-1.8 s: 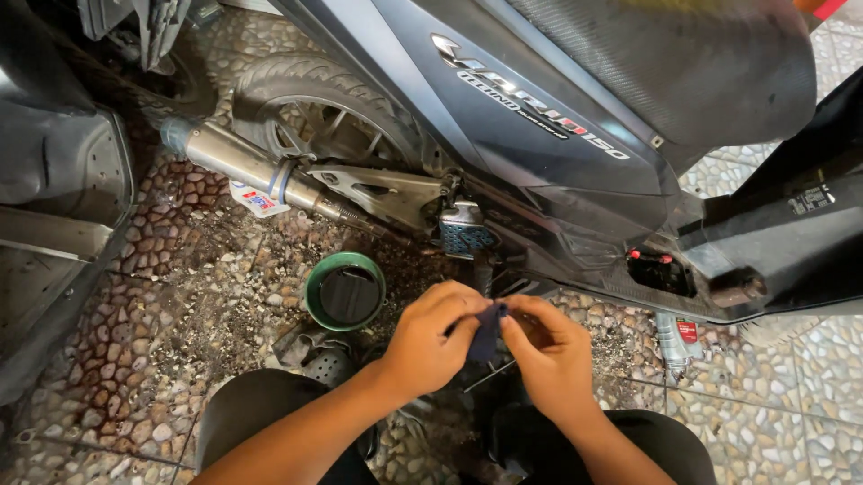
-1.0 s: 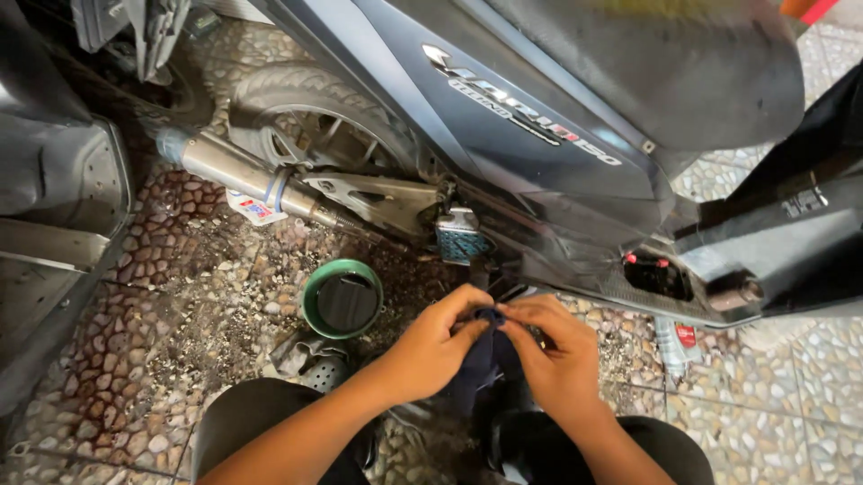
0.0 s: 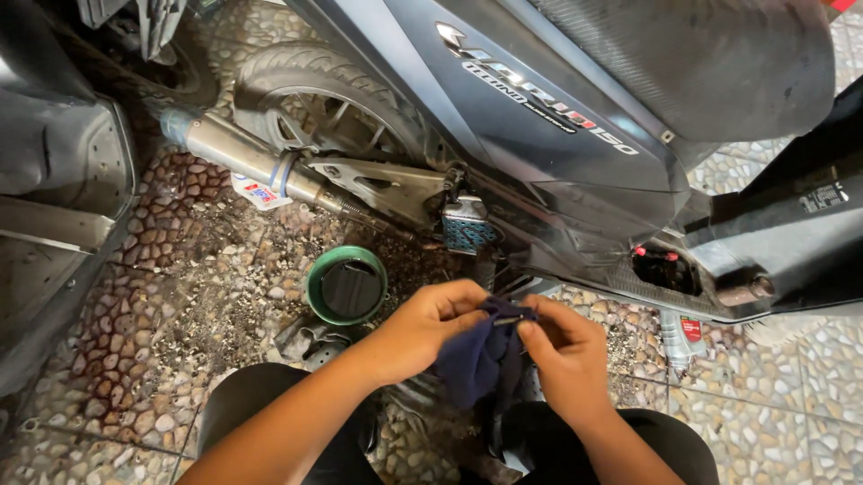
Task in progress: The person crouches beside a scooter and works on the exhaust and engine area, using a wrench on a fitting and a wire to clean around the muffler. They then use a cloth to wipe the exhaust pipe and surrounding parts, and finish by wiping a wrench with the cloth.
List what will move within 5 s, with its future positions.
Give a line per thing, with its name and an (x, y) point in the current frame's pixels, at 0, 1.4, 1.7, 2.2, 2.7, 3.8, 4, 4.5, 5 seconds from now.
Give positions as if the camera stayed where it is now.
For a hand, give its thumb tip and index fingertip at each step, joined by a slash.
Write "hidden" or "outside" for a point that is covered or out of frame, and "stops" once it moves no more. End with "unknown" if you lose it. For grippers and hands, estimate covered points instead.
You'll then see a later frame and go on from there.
dark blue cloth: (479, 357) (486, 338) (492, 345) (493, 330) (487, 343) (487, 343) (480, 330) (467, 323) (475, 303)
small metal bolt: (507, 321) hidden (509, 314) (497, 298) hidden (494, 301) (497, 302) (547, 293) (514, 301)
left hand: (482, 318)/(495, 312) (491, 320)/(498, 311) (498, 323)/(488, 319) (482, 306)/(479, 301) (488, 310)/(494, 299) (481, 309)/(489, 304) (482, 308)/(491, 302) (463, 289)/(469, 288) (443, 267)/(452, 268)
right hand: (524, 327)/(526, 305) (507, 326)/(515, 310) (515, 321)/(516, 303) (525, 302)/(517, 295) (530, 307)/(510, 295) (539, 291)/(518, 277) (511, 321)/(512, 295) (560, 297)/(552, 283) (525, 312)/(520, 292)

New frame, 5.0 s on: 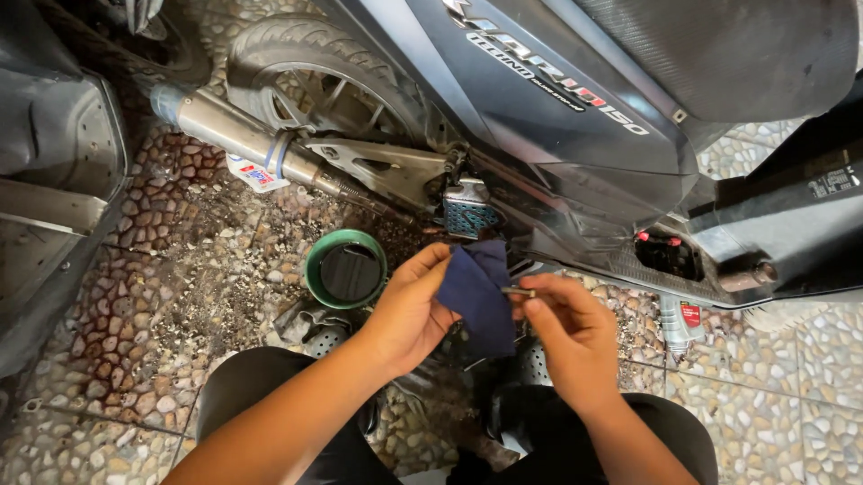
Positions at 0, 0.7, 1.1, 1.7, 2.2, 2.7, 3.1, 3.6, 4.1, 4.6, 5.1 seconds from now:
dark blue cloth: (480, 294) (482, 306) (482, 332) (492, 317) (497, 308) (502, 311) (498, 317) (494, 308) (472, 295) (479, 283) (506, 299)
small metal bolt: (519, 292) hidden hidden hidden hidden hidden hidden hidden (503, 314) (502, 302) (495, 296)
left hand: (448, 257)/(457, 258) (488, 302)/(491, 286) (489, 303)/(468, 313) (491, 309)/(474, 309) (492, 308)/(472, 310) (497, 312)/(476, 313) (495, 315)/(476, 314) (490, 311)/(474, 314) (463, 283)/(454, 292) (460, 281)/(464, 248) (485, 327)/(500, 302)
right hand: (531, 304)/(526, 283) (507, 311)/(507, 292) (503, 315)/(510, 302) (507, 321)/(511, 312) (495, 322)/(494, 321) (504, 315)/(501, 339) (500, 325)/(495, 335) (498, 318)/(494, 321) (514, 307)/(509, 336) (510, 316)/(511, 305) (509, 315)/(502, 309)

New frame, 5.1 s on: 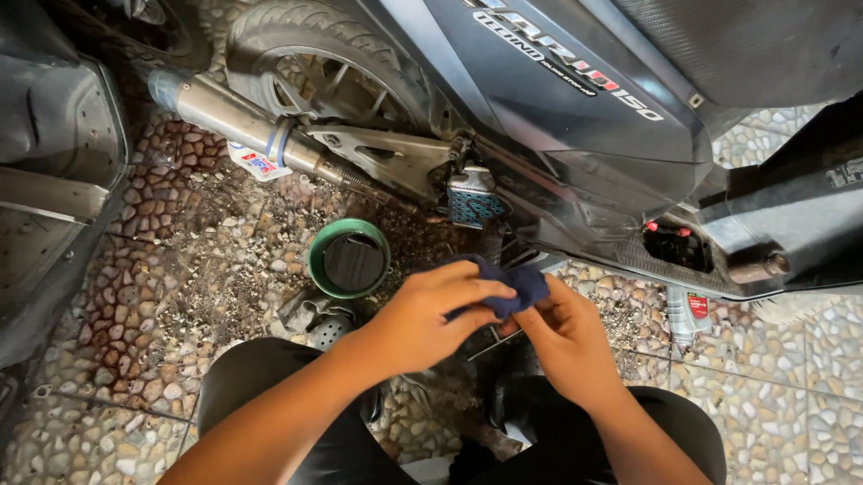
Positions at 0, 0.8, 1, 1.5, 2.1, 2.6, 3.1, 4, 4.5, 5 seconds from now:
dark blue cloth: (514, 288) (481, 290) (486, 279) (483, 311) (492, 296) (494, 306) (507, 310) (511, 308) (506, 300) (508, 315)
left hand: (491, 318)/(507, 292) (477, 280)/(471, 264) (477, 281)/(464, 267) (475, 275)/(461, 264) (488, 303)/(478, 286) (479, 309)/(491, 299) (501, 305)/(500, 284) (515, 311)/(509, 271) (500, 296)/(492, 265) (488, 286)/(491, 276)
right hand: (517, 305)/(509, 298) (527, 300)/(527, 289) (529, 296)/(524, 273) (515, 309)/(517, 289) (521, 301)/(519, 286) (514, 308)/(513, 292) (519, 300)/(510, 290) (520, 286)/(508, 279) (520, 288)/(510, 284) (525, 293)/(507, 285)

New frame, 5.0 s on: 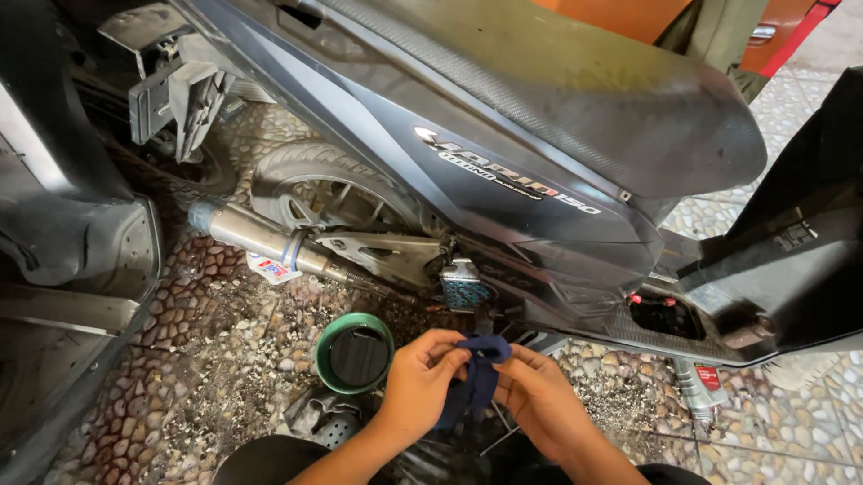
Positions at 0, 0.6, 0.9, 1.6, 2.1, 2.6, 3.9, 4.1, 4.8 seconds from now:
dark blue cloth: (477, 375) (476, 369) (482, 359) (479, 376) (490, 358) (492, 382) (511, 368) stops
small metal bolt: hidden hidden hidden (465, 345) (424, 305) (397, 312) hidden hidden hidden
left hand: (466, 353)/(468, 344) (433, 327)/(434, 335) (460, 349)/(458, 337) (452, 346)/(454, 340) (412, 308)/(415, 301) (396, 311)/(391, 309) (373, 319)/(370, 313) (345, 318)/(345, 313) (328, 388)/(330, 390)
right hand: (498, 357)/(482, 351) (514, 353)/(507, 346) (513, 352)/(510, 346) (514, 351)/(507, 344) (514, 330)/(517, 327) (519, 375)/(522, 368) (435, 405)/(431, 404) (438, 393)/(439, 389) (423, 396)/(423, 400)

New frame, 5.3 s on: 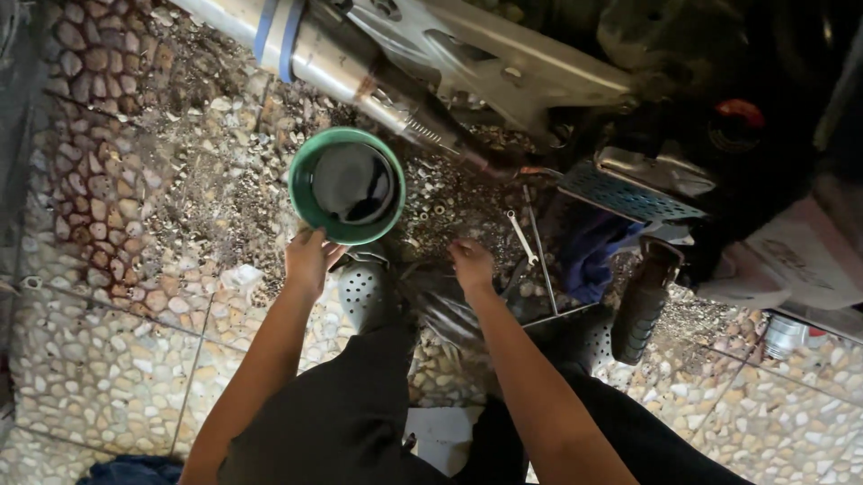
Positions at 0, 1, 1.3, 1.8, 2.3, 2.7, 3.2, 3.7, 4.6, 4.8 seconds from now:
dark hammer: (514, 280) (517, 281) (541, 305) (552, 320) (551, 338) (551, 362) (551, 416) (551, 416) hidden hidden
left hand: (320, 229)/(326, 223) (379, 265)/(378, 271) (374, 267)/(369, 275) (319, 258)/(329, 250) (481, 393)/(473, 343) (425, 314)/(420, 272) (411, 296)/(405, 254) (438, 293)/(430, 248) (510, 248)/(501, 217) (509, 242)/(501, 213)
right hand: (451, 246)/(452, 241) (499, 285)/(504, 286) (511, 296)/(532, 294) (514, 294)/(533, 293) (522, 282)/(531, 275) (507, 279)/(515, 267) (429, 228)/(444, 219) (471, 277)/(477, 279) (534, 279)/(566, 283) (520, 253)/(533, 247)

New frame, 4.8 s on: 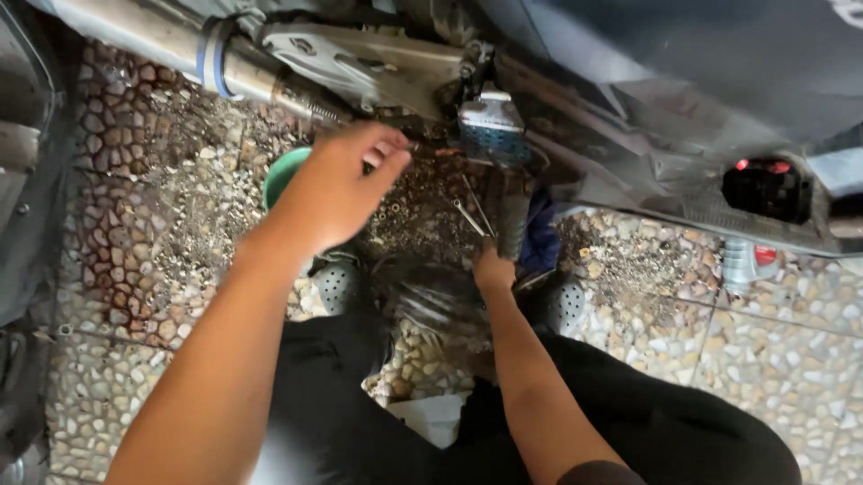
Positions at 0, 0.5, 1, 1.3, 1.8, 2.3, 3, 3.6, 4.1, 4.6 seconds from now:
small metal bolt: (411, 145) (428, 165) (446, 187) (458, 201) hidden hidden hidden hidden hidden hidden
silver combination wrench: (469, 218) (466, 225) (442, 230) (412, 355) outside (422, 465) (417, 216) (285, 372) (296, 423) (324, 440)
dark hammer: hidden hidden hidden hidden hidden hidden hidden (527, 381) (495, 325) (549, 307)
left hand: (405, 159)/(403, 147) (396, 174)/(395, 162) (402, 170)/(399, 156) (432, 209)/(439, 197) (516, 332)/(534, 306) (490, 302)/(498, 299) (425, 240)/(429, 246) (430, 252)/(430, 264) (435, 266)/(432, 270) (446, 275)/(436, 291)
right hand: (489, 249)/(501, 244) (474, 249)/(478, 237) (447, 240)/(444, 239) (477, 276)/(466, 269) (517, 357)/(502, 344) (491, 293)/(468, 315) (516, 273)/(542, 277) (555, 384)/(571, 367) (548, 367)/(548, 369) (588, 327)/(590, 312)

